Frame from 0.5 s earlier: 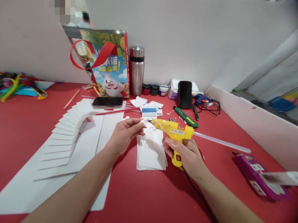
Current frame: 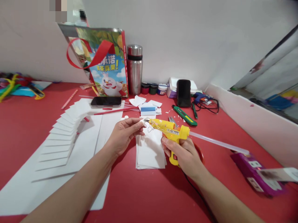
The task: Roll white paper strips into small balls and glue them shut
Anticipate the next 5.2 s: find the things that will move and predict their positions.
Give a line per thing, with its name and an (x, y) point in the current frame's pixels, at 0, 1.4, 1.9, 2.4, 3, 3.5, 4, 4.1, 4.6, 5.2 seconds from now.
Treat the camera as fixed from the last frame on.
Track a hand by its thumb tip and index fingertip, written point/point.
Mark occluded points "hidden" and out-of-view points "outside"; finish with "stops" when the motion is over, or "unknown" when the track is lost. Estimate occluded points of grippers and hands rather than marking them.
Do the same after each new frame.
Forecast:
yellow hot glue gun: (174, 136) (179, 132) (220, 140) (217, 143) stops
small rolled white paper ball: (144, 122) (143, 121) (144, 124) (147, 125) (145, 125) (148, 126) (148, 128) stops
left hand: (144, 123)/(143, 123) (143, 123)/(142, 123) (146, 124)/(145, 124) (147, 126)/(147, 126) (146, 125)/(146, 126) (147, 127)/(145, 126) (148, 128)/(145, 129) stops
right hand: (163, 138)/(170, 151) (168, 132)/(174, 149) (207, 141)/(217, 154) unknown

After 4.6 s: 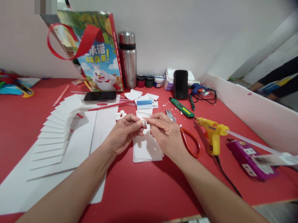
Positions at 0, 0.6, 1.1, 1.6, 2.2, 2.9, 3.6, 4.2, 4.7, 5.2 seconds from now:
left hand: (144, 122)/(139, 123) (144, 122)/(140, 122) (144, 123)/(141, 123) (143, 122)/(142, 116) (142, 120)/(141, 120) (143, 121)/(141, 121) (143, 121)/(141, 121) (142, 121)/(142, 120) stops
right hand: (153, 125)/(140, 120) (152, 126)/(141, 122) (154, 125)/(143, 124) (153, 126)/(143, 123) (152, 125)/(147, 122) (152, 126)/(146, 124) (152, 126)/(145, 125) (151, 128)/(144, 126) (154, 126)/(143, 122) (154, 127)/(142, 122)

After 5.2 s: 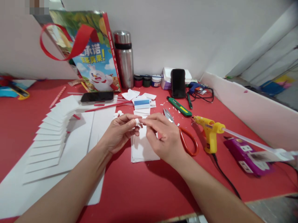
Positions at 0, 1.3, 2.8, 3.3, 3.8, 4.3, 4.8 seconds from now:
small rolled white paper ball: (138, 121) (138, 121) (141, 130) (139, 129) (140, 126) (142, 126) (143, 126)
left hand: (139, 121)/(139, 118) (138, 120)/(139, 120) (140, 131)/(148, 120) (136, 129)/(149, 120) (140, 126)/(141, 121) (141, 127)/(144, 122) (142, 127)/(144, 122)
right hand: (150, 127)/(139, 123) (150, 126)/(139, 121) (144, 121)/(150, 126) (155, 114)/(154, 120) (145, 126)/(146, 128) (147, 126)/(149, 128) (147, 125)/(149, 128)

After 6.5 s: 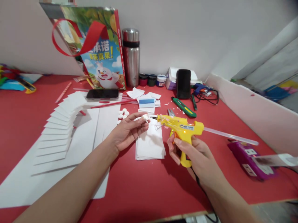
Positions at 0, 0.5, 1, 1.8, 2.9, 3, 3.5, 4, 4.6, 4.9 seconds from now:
yellow hot glue gun: (183, 132) (181, 132) (180, 133) (182, 133) (219, 133) stops
left hand: (143, 120)/(144, 115) (145, 121)/(145, 116) (145, 122)/(145, 116) (143, 121)/(144, 115) (146, 125)/(148, 120) (147, 125)/(147, 120) (143, 120)/(144, 115) (144, 121)/(144, 117) (148, 123)/(147, 120) (148, 123)/(150, 120)
right hand: (174, 138)/(173, 144) (171, 138)/(169, 146) (169, 139)/(174, 155) (172, 138)/(174, 151) unknown

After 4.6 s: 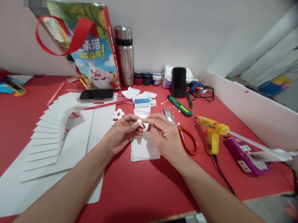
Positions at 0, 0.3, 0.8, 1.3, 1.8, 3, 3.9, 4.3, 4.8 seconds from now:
small rolled white paper ball: (140, 123) (140, 123) (141, 121) (145, 125) (145, 126) (145, 127) (145, 127) (145, 128) (144, 125)
left hand: (142, 123)/(141, 120) (142, 123)/(145, 120) (141, 121)/(142, 121) (146, 127)/(148, 123) (146, 128)/(148, 124) (147, 129)/(148, 125) (146, 128)/(148, 125) (146, 129)/(148, 126) (146, 127)/(147, 125)
right hand: (154, 127)/(140, 123) (154, 127)/(141, 123) (153, 125)/(147, 121) (153, 121)/(152, 120) (149, 124)/(153, 125) (147, 128)/(154, 127) (147, 124)/(153, 128) stops

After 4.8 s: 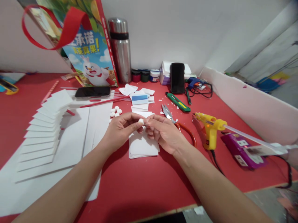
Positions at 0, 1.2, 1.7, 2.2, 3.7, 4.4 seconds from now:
small rolled white paper ball: (141, 122) (142, 123) (142, 123) (141, 122) (151, 115) (144, 119)
left hand: (144, 123)/(145, 122) (144, 125)/(144, 121) (145, 125)/(143, 123) (144, 124)/(141, 121) (139, 118)/(136, 120) (131, 112)/(130, 116)
right hand: (144, 120)/(150, 124) (144, 123)/(147, 122) (144, 123)/(146, 123) (144, 127)/(144, 121) (148, 116)/(153, 114) (143, 122)/(146, 118)

